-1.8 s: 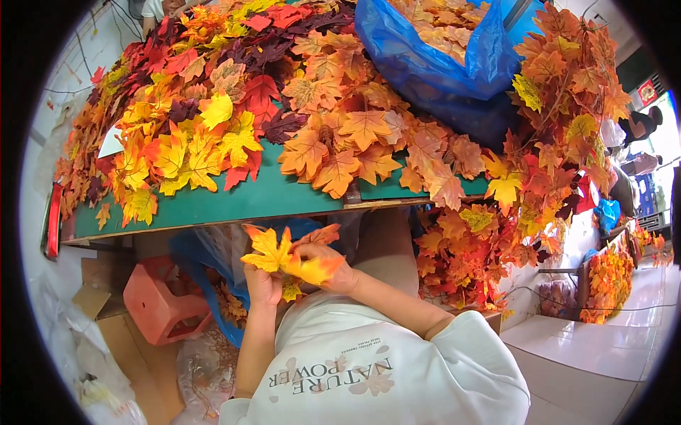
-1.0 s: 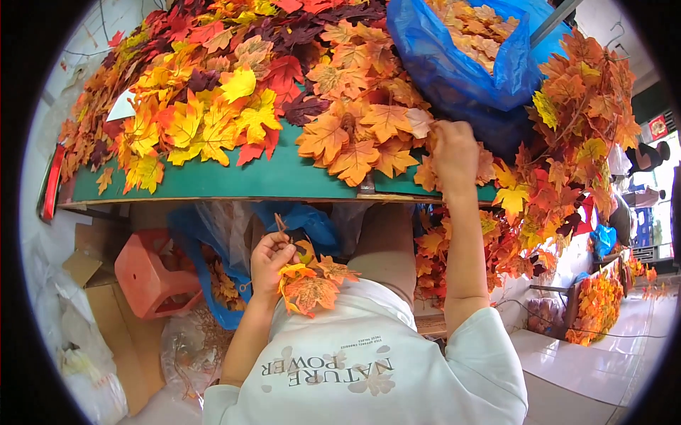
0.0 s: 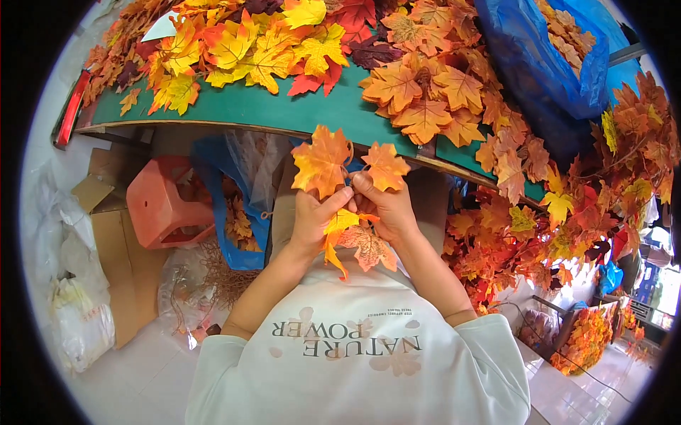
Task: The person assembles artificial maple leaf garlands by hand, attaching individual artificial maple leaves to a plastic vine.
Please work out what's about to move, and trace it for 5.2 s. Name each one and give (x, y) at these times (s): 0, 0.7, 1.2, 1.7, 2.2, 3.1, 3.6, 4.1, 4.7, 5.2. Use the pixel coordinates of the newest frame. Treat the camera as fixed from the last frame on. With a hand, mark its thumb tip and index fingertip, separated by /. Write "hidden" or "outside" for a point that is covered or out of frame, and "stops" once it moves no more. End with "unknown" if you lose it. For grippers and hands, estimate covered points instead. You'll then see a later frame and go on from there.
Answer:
plastic vine with maple leaves: (351, 228) (351, 231) (349, 231) (349, 231) (350, 231) (347, 241) (350, 243) (351, 243) (351, 241) (332, 231)
orange maple leaf pair: (350, 166) (353, 167) (349, 174) (349, 177) (350, 177) (365, 210) (370, 180) (374, 181) (380, 183) (354, 187)
left hand: (350, 191)/(349, 178) (355, 193)/(353, 181) (353, 193)/(350, 183) (358, 194)/(356, 182) (359, 196)/(355, 183) (336, 198)/(346, 179) (360, 205)/(356, 192) (363, 208)/(359, 192) (360, 203)/(358, 184) (339, 202)/(339, 182)
right hand: (356, 176)/(357, 176) (361, 175)/(361, 176) (361, 183)/(358, 187) (368, 183)/(362, 184) (366, 183)/(363, 185) (369, 223)/(372, 208) (374, 189)/(373, 185) (374, 192)/(375, 187) (366, 199)/(372, 185) (347, 205)/(355, 192)

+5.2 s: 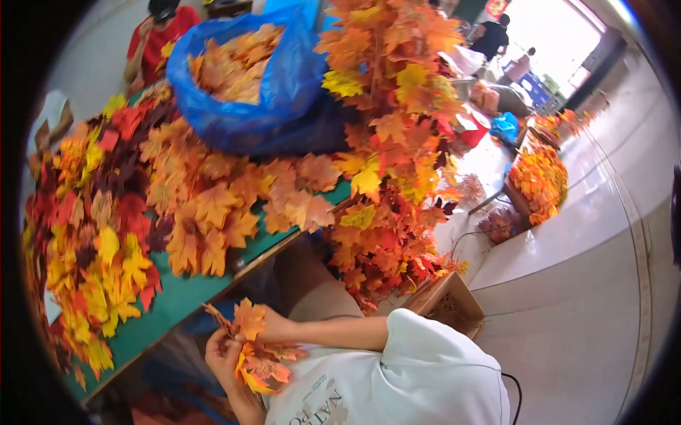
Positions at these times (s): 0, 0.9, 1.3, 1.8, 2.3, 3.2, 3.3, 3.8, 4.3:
plastic vine with maple leaves: (253, 361) (259, 375) (236, 344) (236, 352) (240, 347) (250, 364) (249, 370) (238, 371) (247, 372)
orange maple leaf pair: (239, 320) (264, 349) hidden hidden hidden hidden hidden hidden hidden
left hand: (239, 340)/(227, 327) (245, 358)/(241, 349) (226, 348)/(223, 343) (238, 351)/(235, 344) (243, 350)/(239, 337) (247, 346)/(248, 337) (265, 350)/(261, 342) (226, 347)/(218, 345) (238, 350)/(232, 348)
right hand: (242, 339)/(239, 326) (247, 343)/(230, 334) (296, 295)/(286, 294) (276, 289)/(270, 285) (276, 281)/(270, 278) (243, 300)/(240, 297) (237, 306)/(234, 302) (248, 315)/(231, 310) (207, 240)/(188, 225)

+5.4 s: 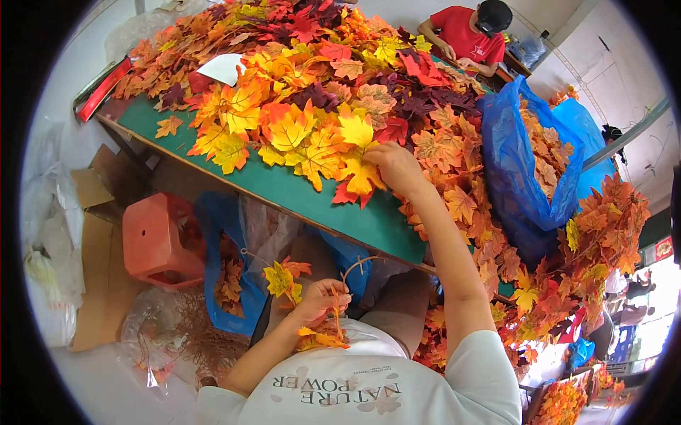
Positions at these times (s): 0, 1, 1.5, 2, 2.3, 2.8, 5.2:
plastic vine with maple leaves: (319, 308) (365, 319) (391, 308) (407, 272) (410, 282) (402, 295) (406, 313)
red and purple maple leaf pair: (394, 138) (434, 252) (473, 259) (516, 274) (483, 259) (417, 256) (393, 156)
left hand: (348, 298)/(347, 292) (376, 284)/(371, 277) (371, 260)/(367, 252) (361, 247)/(355, 240) (385, 267)/(382, 257) (384, 273)/(382, 264) (373, 288)/(372, 283)
right hand: (383, 158)/(370, 154) (418, 265)/(414, 261) (459, 265)/(455, 261) (507, 281)/(508, 275) (478, 281)/(479, 274) (419, 267)/(414, 262) (480, 166)/(472, 161)

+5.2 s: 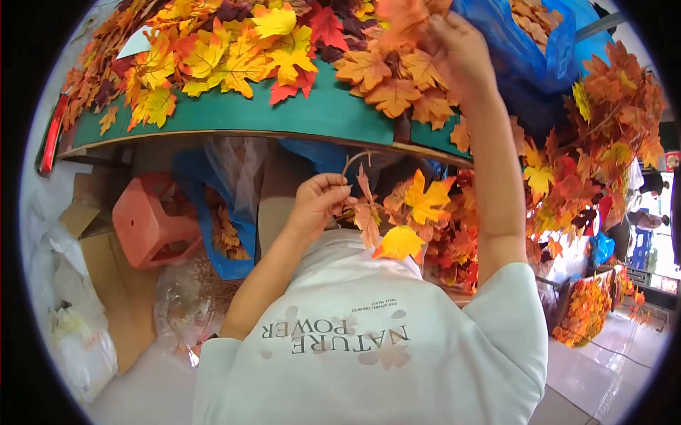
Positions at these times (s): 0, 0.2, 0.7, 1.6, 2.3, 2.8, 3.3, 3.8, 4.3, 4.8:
plastic vine with maple leaves: (392, 210) (388, 218) (395, 228) (388, 227) (386, 227) (387, 226) (382, 238) (370, 226) (364, 208) (374, 204)
red and purple maple leaf pair: (331, 34) (331, 34) (331, 34) (331, 34) (331, 34) (331, 34) (331, 34) (331, 34) (334, 32) (388, 40)
speckled orange maple leaf pair: (406, 21) (396, 120) (388, 170) (403, 169) (401, 171) (393, 185) (361, 202) (370, 191) (352, 214) (359, 203)
left hand: (345, 189)/(344, 182) (345, 188)/(344, 181) (359, 186)/(357, 178) (368, 187)/(364, 179) (367, 187)/(363, 180) (367, 192)/(366, 185) (352, 185)/(364, 178) (335, 188)/(338, 187) (333, 205)/(330, 200) (340, 191)/(339, 181)
right hand: (433, 14)/(422, 11) (398, 134)/(394, 119) (381, 194)/(380, 184) (381, 182)/(383, 178) (379, 183)/(380, 181) (375, 193)/(375, 187) (354, 211)/(355, 199) (364, 207)/(362, 196) (326, 8)/(334, 9) (405, 51)/(392, 63)

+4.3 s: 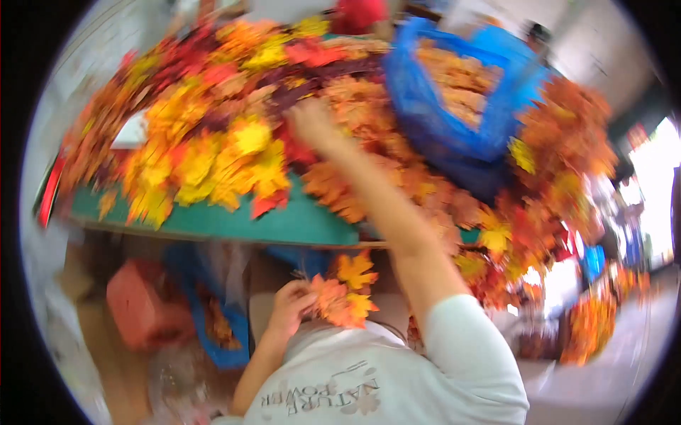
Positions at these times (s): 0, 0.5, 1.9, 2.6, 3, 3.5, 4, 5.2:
red and purple maple leaf pair: (298, 140) (345, 155) (310, 255) (313, 255) (324, 257) (325, 260) (337, 272) (312, 284)
left hand: (314, 296)/(311, 292) (318, 284)/(316, 276) (323, 284)/(316, 273) (324, 282)/(317, 271) (323, 283)/(318, 271) (323, 286)/(320, 276) (320, 288)/(318, 278) (311, 294)/(324, 279)
right hand: (289, 118)/(296, 118) (354, 161)/(346, 172) (335, 269)/(328, 272) (334, 271)/(328, 276) (333, 278)/(331, 284) (331, 283)/(328, 284) (329, 296)/(331, 289) (330, 294)/(325, 299)

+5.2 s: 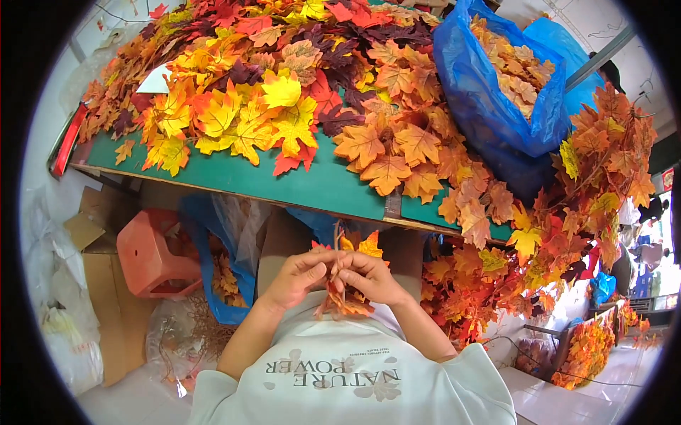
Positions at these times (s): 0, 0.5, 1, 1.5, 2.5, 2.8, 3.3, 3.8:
plastic vine with maple leaves: (345, 282) (344, 277) (343, 272) (347, 276) (326, 275) stops
red and purple maple leaf pair: (328, 255) (321, 250) (302, 232) (317, 248) hidden hidden hidden hidden
yellow maple leaf pair: (282, 95) (282, 95) (282, 95) (282, 95) (291, 96) (292, 87) (352, 59) (346, 93)
left hand: (325, 267)/(342, 253) (339, 289)/(342, 278) (315, 255)/(320, 243) (321, 259)/(326, 254) (299, 259)/(303, 255) stops
right hand: (345, 270)/(338, 274) (347, 277)/(340, 273) (390, 241)/(392, 228) (467, 197)/(475, 184) (320, 96)/(326, 92) (331, 74)/(337, 78) (413, 49)/(416, 52) (375, 75)/(369, 65)

